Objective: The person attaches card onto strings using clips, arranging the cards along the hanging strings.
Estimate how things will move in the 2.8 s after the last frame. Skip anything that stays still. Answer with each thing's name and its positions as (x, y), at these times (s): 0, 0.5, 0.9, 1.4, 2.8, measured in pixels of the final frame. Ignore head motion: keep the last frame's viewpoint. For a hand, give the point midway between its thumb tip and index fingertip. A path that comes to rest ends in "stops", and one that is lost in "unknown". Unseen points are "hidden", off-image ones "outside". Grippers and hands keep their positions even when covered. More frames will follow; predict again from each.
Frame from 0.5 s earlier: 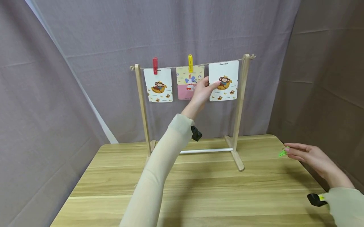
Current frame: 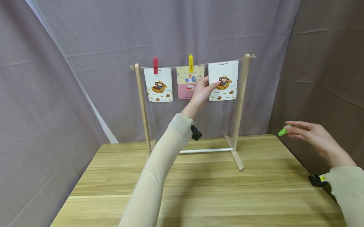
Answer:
green clothespin: (283, 131) (287, 106) (289, 87) (288, 64) (266, 30)
right hand: (290, 126) (293, 101) (297, 82) (297, 60) (276, 24)

